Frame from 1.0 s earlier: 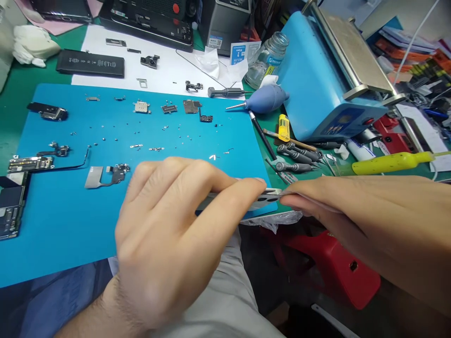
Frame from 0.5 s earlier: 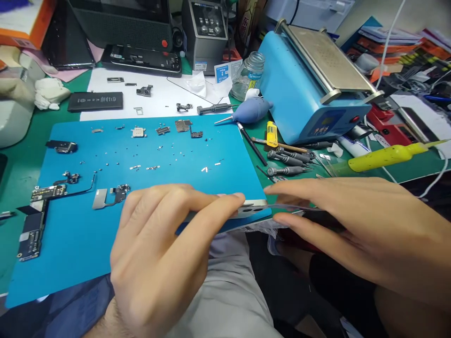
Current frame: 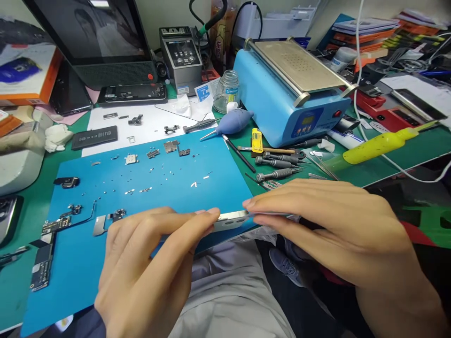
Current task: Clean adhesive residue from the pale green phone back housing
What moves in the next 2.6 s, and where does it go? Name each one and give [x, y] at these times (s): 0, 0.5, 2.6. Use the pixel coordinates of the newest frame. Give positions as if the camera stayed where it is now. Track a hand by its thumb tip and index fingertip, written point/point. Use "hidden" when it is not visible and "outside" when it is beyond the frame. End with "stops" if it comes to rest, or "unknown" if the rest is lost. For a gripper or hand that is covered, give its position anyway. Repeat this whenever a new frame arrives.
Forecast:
pale green phone back housing: [215, 224] [215, 224] [202, 196]
thin translucent plastic sheet: [271, 214] [250, 214] [254, 164]
left hand: [178, 224]/[214, 211] [176, 222]/[214, 212] [180, 187]/[201, 170]

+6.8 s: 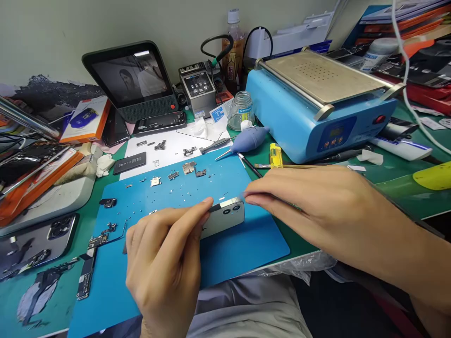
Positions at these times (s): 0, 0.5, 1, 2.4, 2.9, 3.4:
pale green phone back housing: [208, 223] [210, 220] [210, 221] [212, 221] [215, 215] [211, 216]
left hand: [192, 212]/[210, 202] [191, 214]/[215, 199] [192, 215]/[214, 198] [188, 219]/[211, 208] [192, 222]/[213, 208] [191, 214]/[212, 204]
right hand: [256, 192]/[249, 200] [265, 197]/[247, 204] [268, 200]/[253, 211] [260, 199]/[254, 209] unknown

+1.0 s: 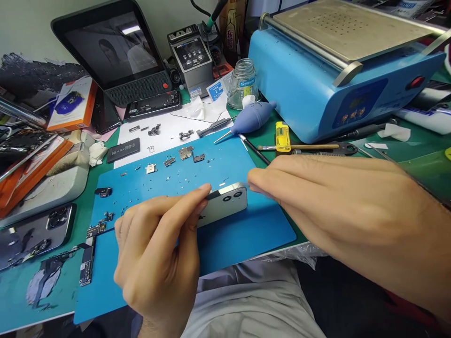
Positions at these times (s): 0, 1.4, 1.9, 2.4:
left hand: [189, 203]/[212, 183] [184, 207]/[208, 194] [189, 210]/[211, 194] [187, 202]/[209, 190]
right hand: [276, 184]/[257, 196] [266, 183]/[258, 194] unknown

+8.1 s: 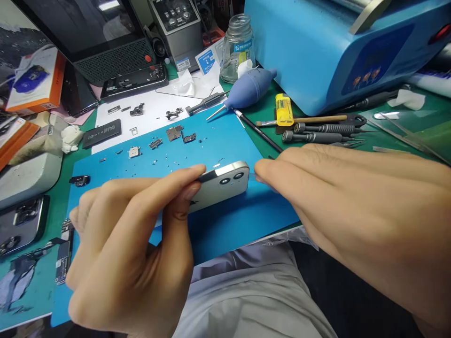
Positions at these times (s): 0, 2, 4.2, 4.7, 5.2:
thin translucent plastic sheet: [254, 177] [295, 167] [287, 169] stops
left hand: [179, 189]/[202, 168] [181, 181]/[205, 159] [172, 191]/[193, 164] unknown

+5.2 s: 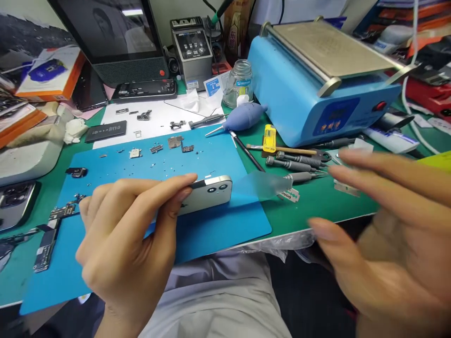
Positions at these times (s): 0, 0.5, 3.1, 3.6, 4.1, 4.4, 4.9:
pale green phone back housing: [193, 198] [195, 197] hidden hidden [189, 194] [194, 206] [196, 208]
thin translucent plastic sheet: [259, 185] [237, 192] hidden hidden [220, 198] [255, 201] [242, 197]
right hand: [285, 211]/[330, 153] [240, 183]/[239, 186] unknown

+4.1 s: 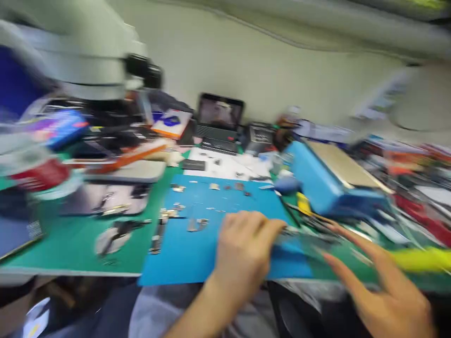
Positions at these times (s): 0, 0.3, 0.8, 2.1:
pale green phone back housing: [283, 235] [284, 244] [282, 245] [280, 246]
thin translucent plastic sheet: [310, 242] [325, 250] [301, 247] [291, 249]

